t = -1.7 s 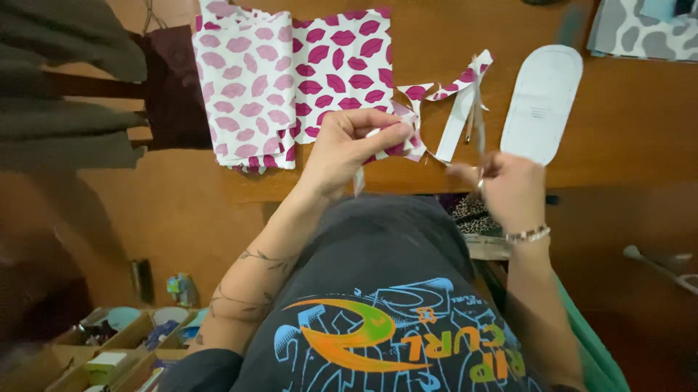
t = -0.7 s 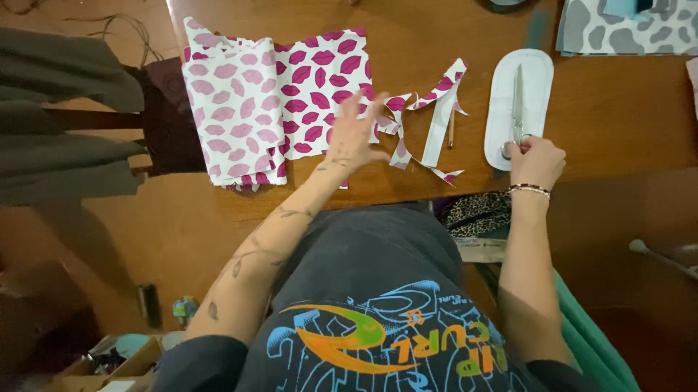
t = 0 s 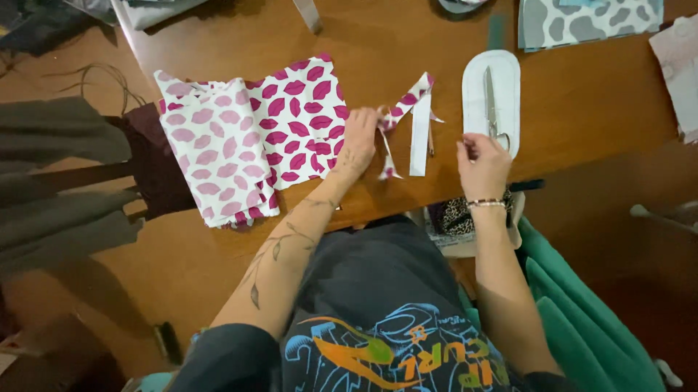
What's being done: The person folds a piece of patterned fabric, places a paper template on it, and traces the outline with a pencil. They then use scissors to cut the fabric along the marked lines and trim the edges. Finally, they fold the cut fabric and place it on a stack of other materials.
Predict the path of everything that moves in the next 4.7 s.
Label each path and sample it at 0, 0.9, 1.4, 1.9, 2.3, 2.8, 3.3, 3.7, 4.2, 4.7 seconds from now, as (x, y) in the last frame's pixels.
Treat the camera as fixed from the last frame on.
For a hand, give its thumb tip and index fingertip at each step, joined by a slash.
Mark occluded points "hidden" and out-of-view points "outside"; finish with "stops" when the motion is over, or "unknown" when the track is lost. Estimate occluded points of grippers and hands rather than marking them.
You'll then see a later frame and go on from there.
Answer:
orange pencil: (431, 131) (402, 118) (404, 123) stops
white paper strip template: (420, 137) (420, 137) (391, 144) (398, 148) stops
bunch of lip-print fabric scraps: (390, 118) (215, 172) (287, 146) (286, 147) (260, 158) (253, 163) (247, 170) (256, 179) (255, 157) (275, 4)
left hand: (371, 126)/(383, 121) (174, 146)/(191, 174) (306, 160)/(284, 140) (289, 146)/(281, 152) (269, 158)/(269, 156) (262, 164)/(271, 158) (262, 168)/(271, 164) (235, 146)/(281, 157) (278, 134)/(282, 131) outside
right hand: (461, 144)/(465, 136) (407, 121)/(405, 114) (400, 162)/(400, 159) (366, 115)/(367, 114) (361, 115)/(357, 112) (359, 128)/(358, 125) (358, 124)/(359, 119) (268, 179)/(269, 175) (256, 171)/(249, 169) outside

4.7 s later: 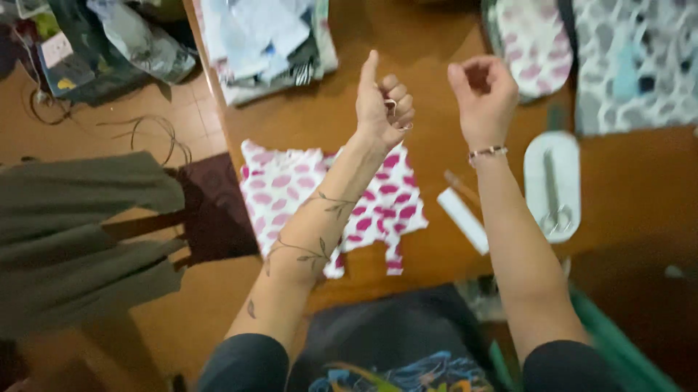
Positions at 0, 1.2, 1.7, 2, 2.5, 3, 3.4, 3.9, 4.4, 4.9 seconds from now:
rectangular lip-print fabric strip: (392, 242) (392, 242) (392, 242) (392, 242) (392, 242) (399, 233) (504, 174) (545, 41) (524, 42) (519, 18)
translucent plastic bag of scraps: hidden outside outside outside (429, 10) stops
left hand: (375, 53)/(378, 95) outside outside outside (346, 193)/(346, 174) (373, 261)/(373, 246) (375, 244)/(378, 231) (411, 234)/(409, 221) (425, 210)/(423, 195) (411, 229)/(408, 213)

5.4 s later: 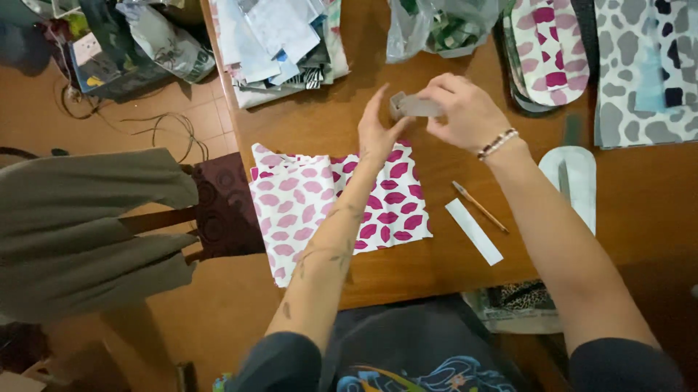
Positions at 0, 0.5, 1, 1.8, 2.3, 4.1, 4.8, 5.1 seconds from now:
large lip-print fabric: (336, 209) (336, 209) (336, 209) (330, 212) (374, 236) (411, 245) (361, 228) (350, 230)
small clear plastic pin box: (410, 106) hidden hidden (392, 119) stops
left hand: (407, 119)/(388, 89) (406, 116)/(395, 97) (400, 128)/(393, 112) (316, 229)/(307, 215) (284, 260)/(292, 235) (333, 251)/(292, 231) (318, 235)/(318, 224) (247, 240)/(253, 243)
right hand: (434, 114)/(420, 93) (401, 102)/(400, 101) (400, 107)/(398, 112) (378, 200)/(400, 172) (472, 229)/(509, 197) unknown

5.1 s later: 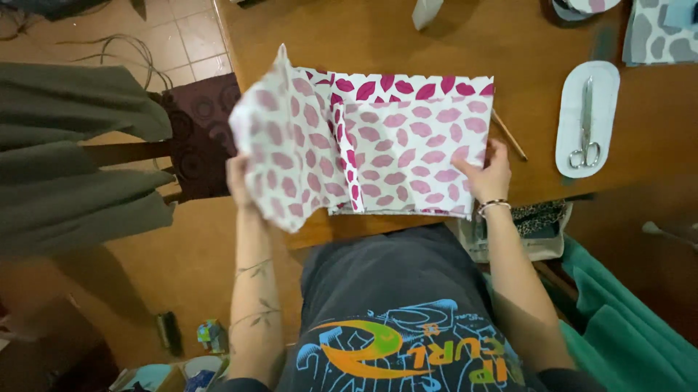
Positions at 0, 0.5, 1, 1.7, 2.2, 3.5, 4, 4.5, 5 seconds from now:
large lip-print fabric: (369, 144) (381, 131) (378, 134) (414, 126) (384, 128) (221, 63) outside outside outside
left hand: (254, 150)/(260, 156) (263, 159)/(260, 152) (348, 166)/(349, 143) (361, 134)/(345, 120) (382, 134)/(355, 118) (201, 68)/(199, 66) outside outside (285, 43)/(269, 21)
right hand: (453, 156)/(487, 138) (486, 131)/(501, 138) (412, 141)/(432, 131) (462, 134)/(482, 132) (364, 186)/(365, 163) outside outside outside (288, 81)/(301, 26)

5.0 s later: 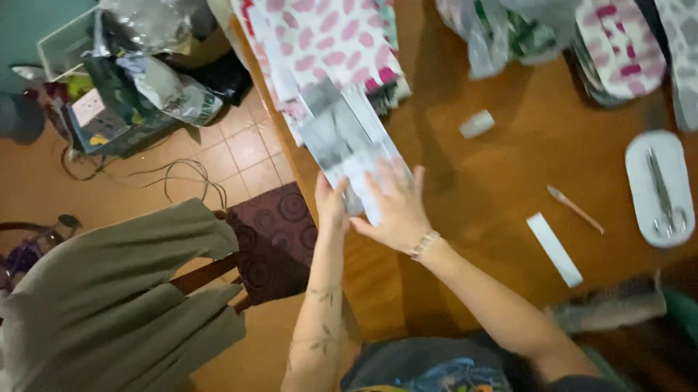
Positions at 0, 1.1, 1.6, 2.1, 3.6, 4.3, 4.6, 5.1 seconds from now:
white paper strip template: (555, 249) (545, 252) (670, 183) (649, 178) hidden hidden hidden hidden
white oval template: (660, 188) (660, 188) (660, 188) (620, 187) (455, 240) (476, 251) (462, 247) hidden
bundle of grey paper patterns: (351, 147) (446, 247) (451, 244) (451, 244) (451, 246) (453, 239) (449, 245) (457, 241)
left hand: (347, 178)/(330, 161) (472, 268)/(447, 242) (462, 259)/(452, 244) (461, 259)/(452, 246) (439, 275)/(430, 263) (452, 259)/(444, 251) (440, 266)/(436, 255) (471, 271)/(464, 247)
right hand: (360, 215)/(367, 171) (545, 251)/(556, 233) (660, 178)/(681, 182) (635, 191)/(652, 179) (467, 240)/(473, 231) (471, 242)/(474, 227) (464, 242)/(470, 232) (491, 210)/(486, 207)

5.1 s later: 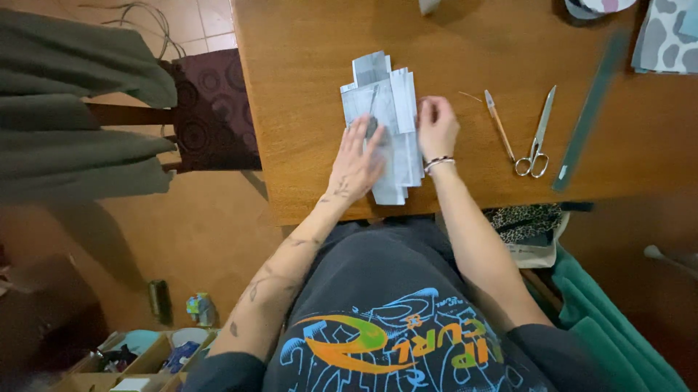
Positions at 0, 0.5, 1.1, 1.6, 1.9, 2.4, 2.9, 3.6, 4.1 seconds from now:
metal scissors: (540, 136) (540, 136) (540, 136) (540, 136) (540, 136) (540, 136) (540, 136) (544, 143) (555, 136)
orange pencil: (499, 126) (499, 126) (499, 126) (499, 126) (499, 126) (499, 126) (499, 126) (564, 103) hidden
large lip-print fabric: outside outside outside outside outside (304, 22) (352, 153) (378, 133) (378, 133)
bundle of grey paper patterns: (382, 128) (379, 130) outside outside outside (302, 29) (353, 160) (383, 136) (383, 136)
stack of assorted folded fabrics: outside outside outside outside outside (299, 16) (352, 144) (380, 140) (380, 140)
left hand: (383, 158)/(382, 128) (383, 156)/(373, 124) (287, 125)/(285, 110) outside outside (286, 66)/(250, 74) (371, 187)/(386, 210) (470, 184)/(467, 205) (457, 122)/(460, 114)
right hand: (424, 103)/(421, 101) (395, 127)/(404, 125) outside outside outside (329, 44)/(364, 49) (413, 123)/(428, 91) (549, 117)/(553, 110) (512, 154)/(503, 168)

